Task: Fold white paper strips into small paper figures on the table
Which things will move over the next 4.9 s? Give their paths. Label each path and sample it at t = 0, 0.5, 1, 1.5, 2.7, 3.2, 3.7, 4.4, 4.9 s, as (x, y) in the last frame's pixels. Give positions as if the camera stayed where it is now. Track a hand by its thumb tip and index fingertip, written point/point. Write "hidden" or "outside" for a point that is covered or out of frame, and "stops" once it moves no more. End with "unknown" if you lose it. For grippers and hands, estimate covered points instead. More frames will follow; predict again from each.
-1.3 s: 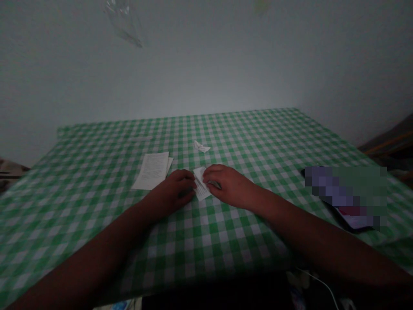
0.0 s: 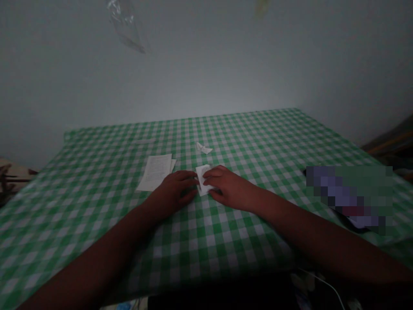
left hand: (196, 192)/(201, 186) (194, 190)/(198, 184) (192, 190)/(197, 185) (193, 190)/(197, 185) (194, 197)/(196, 199) (193, 199)/(198, 200) (194, 199)/(198, 201) (198, 191)/(199, 183) (198, 191)/(196, 179)

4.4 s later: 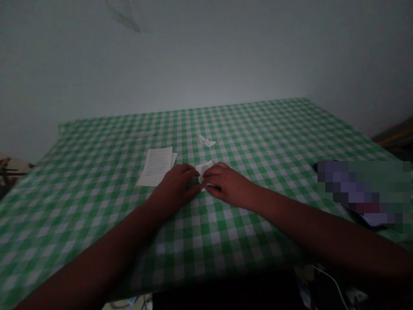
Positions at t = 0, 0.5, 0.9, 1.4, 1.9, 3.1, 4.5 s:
left hand: (201, 186)/(201, 177) (201, 186)/(198, 173) (200, 187)/(199, 176) (200, 187)/(198, 173) (199, 186)/(197, 167) (205, 187)/(202, 173) (197, 187)/(199, 174)
right hand: (206, 189)/(201, 190) (206, 189)/(203, 190) (206, 188)/(202, 187) (206, 188)/(197, 178) (206, 188)/(197, 178) (216, 171)/(212, 175) (212, 181)/(211, 175)

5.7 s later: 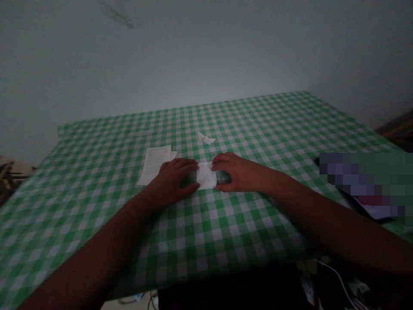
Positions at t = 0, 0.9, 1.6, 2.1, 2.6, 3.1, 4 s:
right hand: (218, 189)/(210, 172) (218, 187)/(209, 181) (217, 187)/(210, 182) (211, 190)/(207, 181) (211, 187)/(206, 175) (211, 187)/(206, 173) (214, 179)/(215, 183)

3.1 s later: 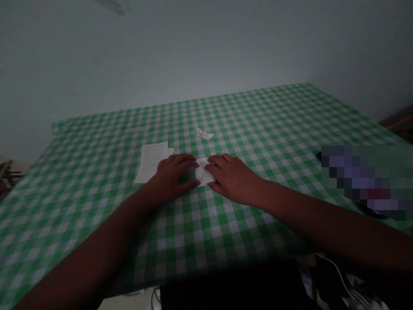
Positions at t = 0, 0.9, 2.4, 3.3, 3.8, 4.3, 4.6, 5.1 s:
right hand: (210, 184)/(205, 170) (213, 175)/(214, 179) (216, 176)/(212, 162) (217, 154)/(217, 153) (221, 177)/(218, 175) (220, 177)/(219, 181) (226, 184)/(225, 189) (217, 175)/(219, 175)

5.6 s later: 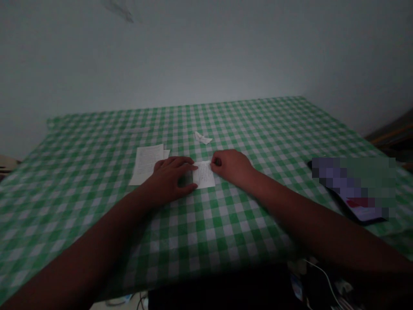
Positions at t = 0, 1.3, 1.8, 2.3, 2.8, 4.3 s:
left hand: (195, 186)/(197, 169) (199, 183)/(197, 170) (200, 191)/(203, 172) stops
right hand: (212, 164)/(213, 165) (217, 185)/(215, 187) (217, 186)/(212, 174) (214, 167)/(220, 159) (214, 191)/(219, 181) (214, 184)/(219, 176)

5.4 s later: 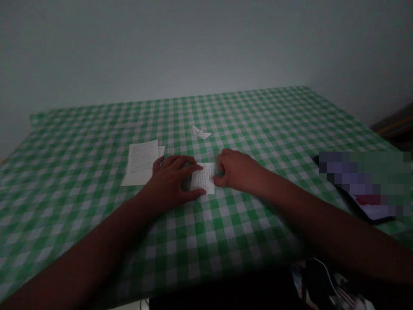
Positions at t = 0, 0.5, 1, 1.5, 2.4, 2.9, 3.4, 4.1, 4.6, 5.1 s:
left hand: (203, 192)/(202, 170) (203, 192)/(202, 170) (202, 192)/(201, 170) (202, 193)/(202, 171) (202, 193)/(202, 170) (202, 193)/(202, 170) (202, 193)/(201, 170) (196, 185)/(194, 165) (197, 185)/(195, 169) (193, 177)/(193, 173)
right hand: (214, 179)/(221, 173) (216, 162)/(222, 159) (214, 183)/(221, 176) (214, 190)/(221, 183) (214, 186)/(221, 180) (213, 172)/(222, 168) (215, 166)/(223, 165) (208, 179)/(209, 166) (211, 171)/(210, 170) (210, 173)/(209, 174)

